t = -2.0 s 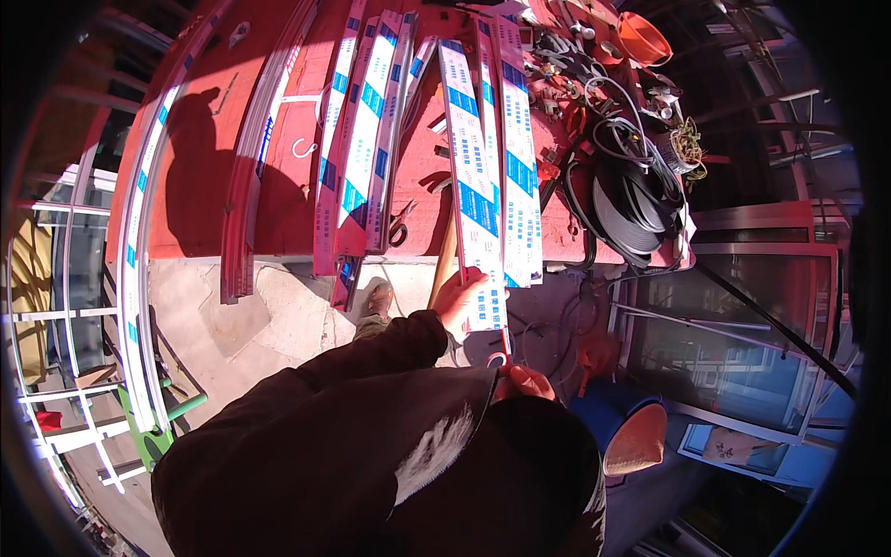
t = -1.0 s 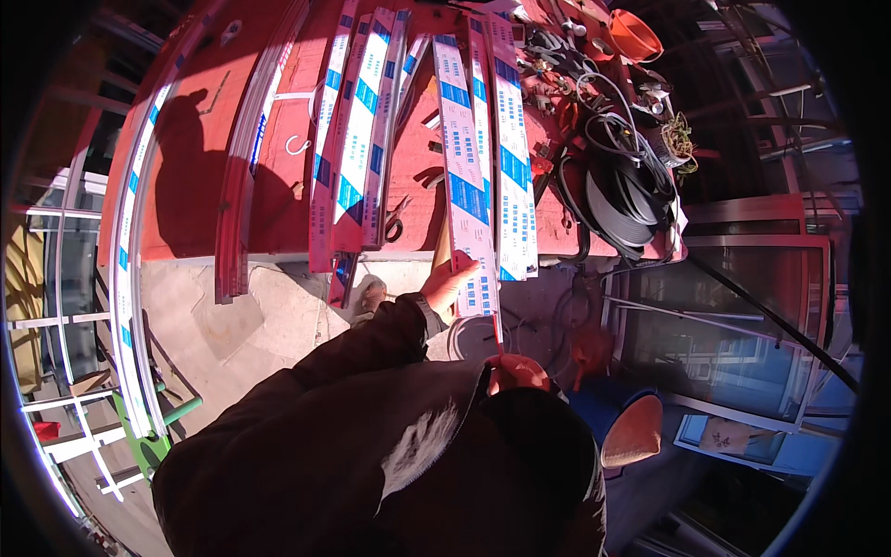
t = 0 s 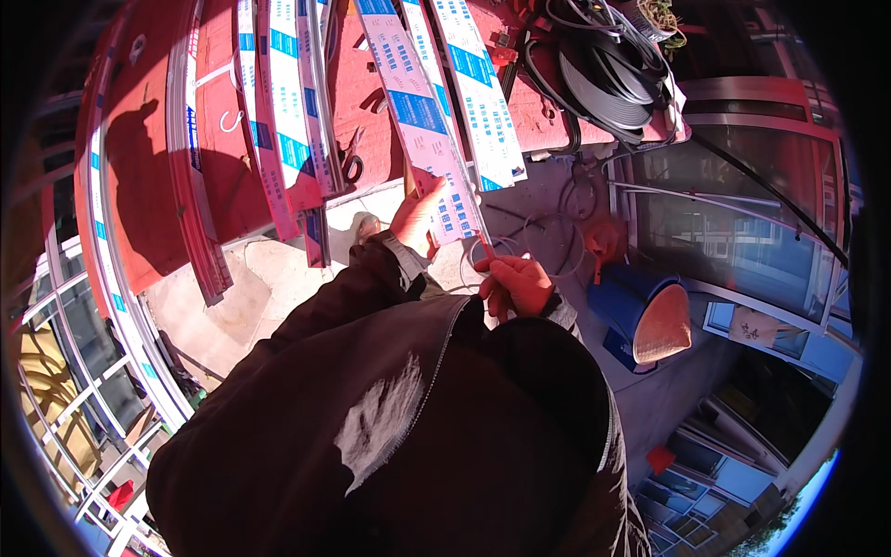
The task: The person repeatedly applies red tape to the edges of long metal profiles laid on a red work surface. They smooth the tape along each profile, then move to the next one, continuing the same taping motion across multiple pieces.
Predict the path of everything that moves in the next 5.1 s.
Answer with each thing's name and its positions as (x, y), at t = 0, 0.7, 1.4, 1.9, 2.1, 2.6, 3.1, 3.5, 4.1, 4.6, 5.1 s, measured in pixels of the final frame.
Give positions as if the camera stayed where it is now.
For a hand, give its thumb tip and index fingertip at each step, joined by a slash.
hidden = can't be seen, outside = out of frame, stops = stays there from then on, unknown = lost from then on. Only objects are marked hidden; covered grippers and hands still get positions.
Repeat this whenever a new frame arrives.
wide aluminium profile with blue-white film: (415, 104) (414, 107) (397, 92) (392, 82) (396, 82) (394, 83) (393, 84) (327, 78) (260, 98) (244, 99) (284, 78)
long red-grey sealing strip: (489, 255) (480, 248) (474, 267) (470, 251) (471, 249) (469, 253) (468, 251) (431, 278) (316, 285) (294, 286) (374, 207)
dark-handled scissors: (351, 157) (351, 157) (351, 157) (351, 157) (351, 157) (351, 157) (351, 157) (353, 155) (356, 151) (372, 152) (391, 156)
left hand: (441, 177)/(457, 176) (437, 179)/(460, 181) (423, 185)/(449, 191) (425, 186)/(450, 192) (429, 185)/(452, 191) (427, 187)/(450, 192) (422, 186)/(447, 192) (309, 164)/(375, 151) (235, 195)/(281, 182) (223, 192)/(264, 179) (267, 154)/(325, 135)
right hand: (499, 267)/(481, 273) (487, 261)/(474, 267) (476, 276)/(465, 277) (470, 263)/(460, 265) (471, 256)/(463, 258) (469, 260)/(458, 260) (461, 257)/(460, 256) (489, 236)/(462, 261) (359, 174)/(374, 170) (376, 160)/(384, 150) (415, 141)/(422, 131)

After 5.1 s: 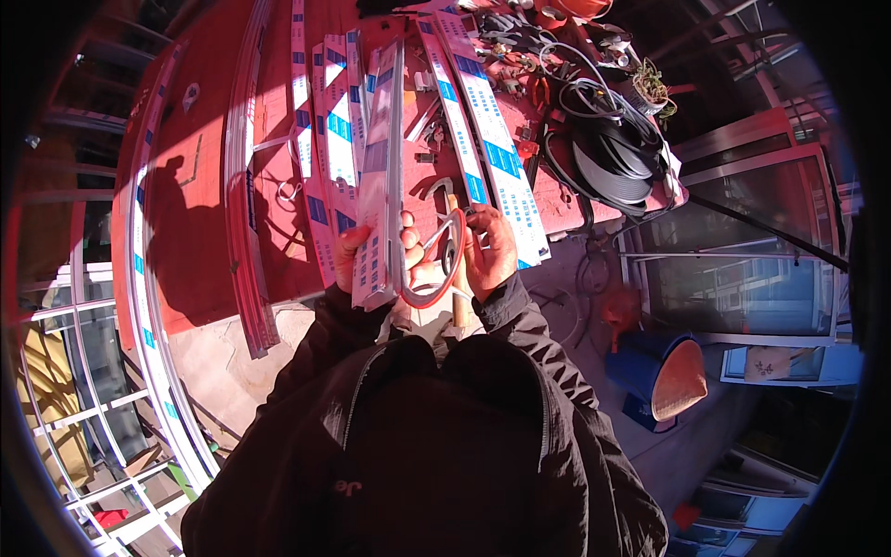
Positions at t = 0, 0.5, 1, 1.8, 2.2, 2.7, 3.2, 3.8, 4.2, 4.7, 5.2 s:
wide aluminium profile with blue-white film: (380, 167) (441, 156) (485, 132) (525, 98) (469, 131) (439, 150) (453, 174) (487, 184) (481, 183) (476, 193) (480, 195)
long red-grey sealing strip: (448, 278) (526, 221) (600, 170) (666, 129) (536, 134) (513, 172) (556, 233) (538, 314) (537, 309) (537, 327) (534, 321)
dark-handled scissors: (452, 240) (503, 254) (543, 228) (604, 185) (525, 221) (514, 211) stops
left hand: (362, 227)/(411, 219) (426, 205)/(474, 199) (483, 160)/(533, 160) (546, 111)/(584, 119) (462, 153)/(512, 149) (438, 207)/(480, 203) (463, 239)/(490, 235) (496, 237)/(525, 245) (494, 236)/(524, 243) (493, 253)/(514, 259) (490, 256)/(516, 261)
right hand: (468, 229)/(474, 220) (507, 238)/(478, 235) (546, 228)/(536, 203) (596, 197)/(622, 190) (519, 229)/(535, 228) (506, 220)/(518, 220) (604, 173)/(596, 167) (541, 331)/(530, 310) (538, 326)/(530, 306) (546, 342)/(538, 353) (538, 333)/(529, 338)

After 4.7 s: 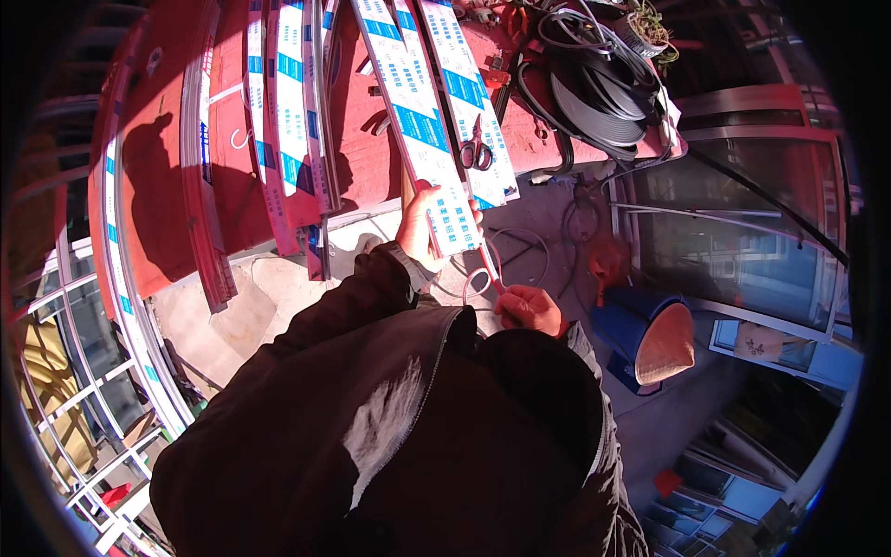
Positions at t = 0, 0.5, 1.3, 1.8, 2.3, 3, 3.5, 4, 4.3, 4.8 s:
wide aluminium profile with blue-white film: (418, 123) (422, 124) (421, 136) (416, 143) (416, 141) (408, 137) (398, 130) (396, 123) stops
long red-grey sealing strip: (493, 274) (491, 267) (490, 289) (477, 266) (494, 303) (484, 306) (470, 279) (501, 289) (483, 270) (474, 265)
left hand: (437, 189)/(466, 196) (434, 192)/(469, 197) (434, 202)/(462, 206) (432, 206)/(465, 210) (430, 207)/(465, 212) (426, 217)/(459, 226) (424, 224)/(460, 231) (421, 227)/(454, 234) stops
right hand: (502, 292)/(494, 304) (495, 281)/(486, 286) (495, 303)/(484, 313) (485, 282)/(473, 292) (505, 322)/(492, 327) (492, 315)/(481, 325) (469, 293)/(461, 294) (463, 295)/(454, 298) (457, 289)/(449, 293) (454, 283)/(447, 291)

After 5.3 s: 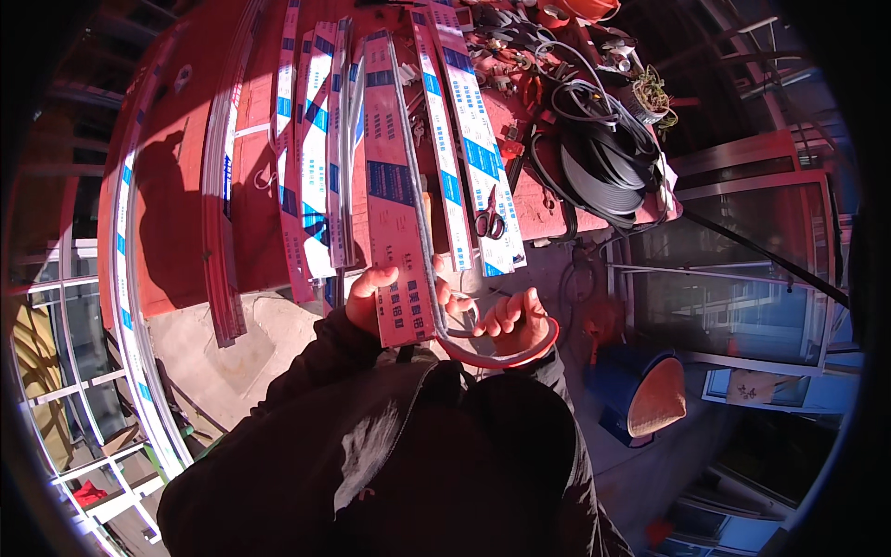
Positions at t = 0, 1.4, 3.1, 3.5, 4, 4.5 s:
wide aluminium profile with blue-white film: (394, 184) outside (418, 180) (378, 112) (367, 172) (367, 172)
narrow aluminium profile with blue-white film: (443, 139) (443, 139) (443, 139) (443, 139) (435, 139) (398, 133)
long red-grey sealing strip: (508, 361) (721, 136) (447, 172) (524, 209) (669, 301) (522, 320)
dark-handled scissors: (489, 217) (603, 185) (538, 222) stops
left hand: (391, 268)/(439, 265) (522, 86)/(577, 82) (436, 282)/(456, 279) (399, 219)/(402, 215) (468, 250)/(442, 242) (423, 239)/(407, 236)
right hand: (533, 291)/(511, 318) (593, 217)/(647, 191) (480, 205)/(467, 217) (552, 245)/(529, 248) (657, 333)/(648, 327) (527, 352)/(517, 345)

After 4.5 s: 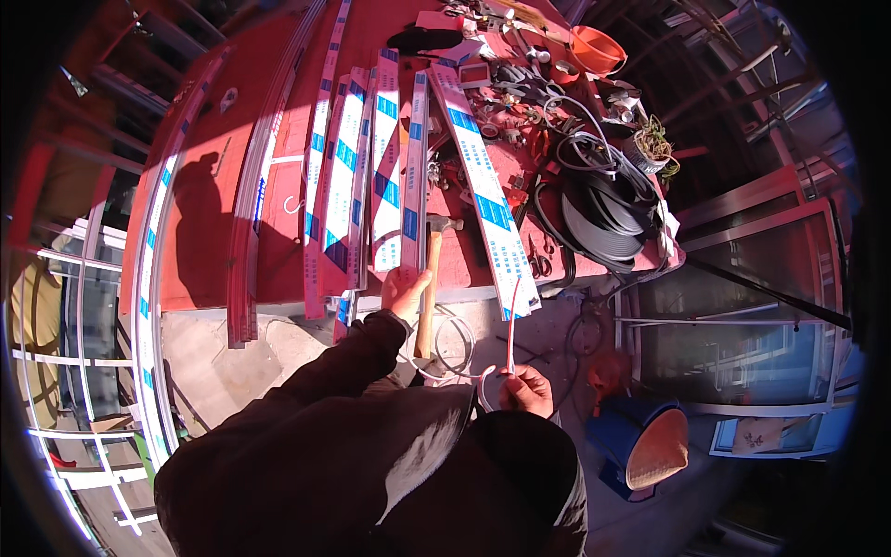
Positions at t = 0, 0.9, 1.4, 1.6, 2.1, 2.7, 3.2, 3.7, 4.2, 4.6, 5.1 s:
narrow aluminium profile with blue-white film: (415, 174) (372, 208) (392, 225) (397, 226) (397, 222) (418, 223) (419, 221) (429, 222) (432, 215) stops
long red-grey sealing strip: (511, 348) (431, 348) (455, 350) (454, 334) (445, 333) (471, 330) (471, 329) (486, 327) (491, 340) (504, 362) (494, 350)
left hand: (429, 271)/(416, 268) (415, 274)/(428, 285) (426, 264)/(431, 273) (430, 265)/(435, 279) (438, 268)/(441, 276) (451, 265)/(463, 272) (455, 267)/(469, 275) (472, 281)/(481, 284) (473, 271)/(475, 270) (474, 271)/(481, 283) (474, 271)/(479, 286)
right hand: (513, 378)/(506, 372) (438, 345)/(427, 357) (458, 355)/(448, 334) (454, 340)/(442, 328) (445, 345)/(435, 344) (476, 331)/(459, 352) (479, 330)/(462, 351) (485, 330)/(471, 345) (497, 352)/(486, 362) (512, 380)/(504, 383) (504, 365)/(494, 369)

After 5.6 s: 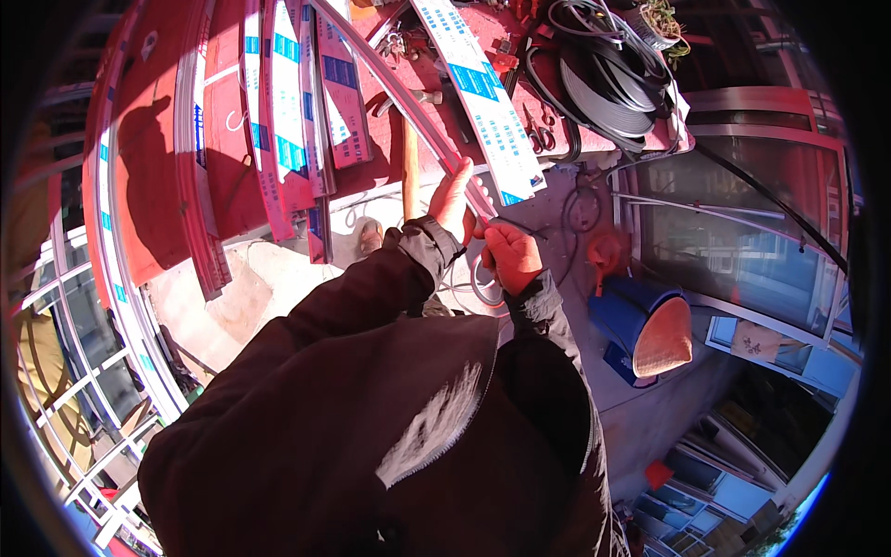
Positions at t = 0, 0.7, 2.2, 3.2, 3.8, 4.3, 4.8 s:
narrow aluminium profile with blue-white film: (404, 100) (410, 106) (383, 79) (297, 130) (233, 166) (243, 149) (237, 163)
long red-grey sealing strip: (487, 226) (485, 236) (475, 231) (526, 211) (416, 63) (476, 63) (442, 66)
dark-handled scissors: (540, 132) (540, 132) (540, 132) (540, 132) (511, 137) (446, 164) (431, 178)
left hand: (464, 158)/(474, 174) (465, 163)/(469, 177) (464, 170)/(467, 179) (391, 185)/(412, 181) (307, 104)/(320, 99) (359, 92)/(375, 91) (348, 103)/(363, 102)
right hand: (493, 241)/(483, 246) (494, 248)/(481, 258) (481, 232)/(468, 243) (521, 179)/(511, 168) (510, 146)/(505, 147) (440, 182)/(429, 187) (425, 183)/(424, 193)

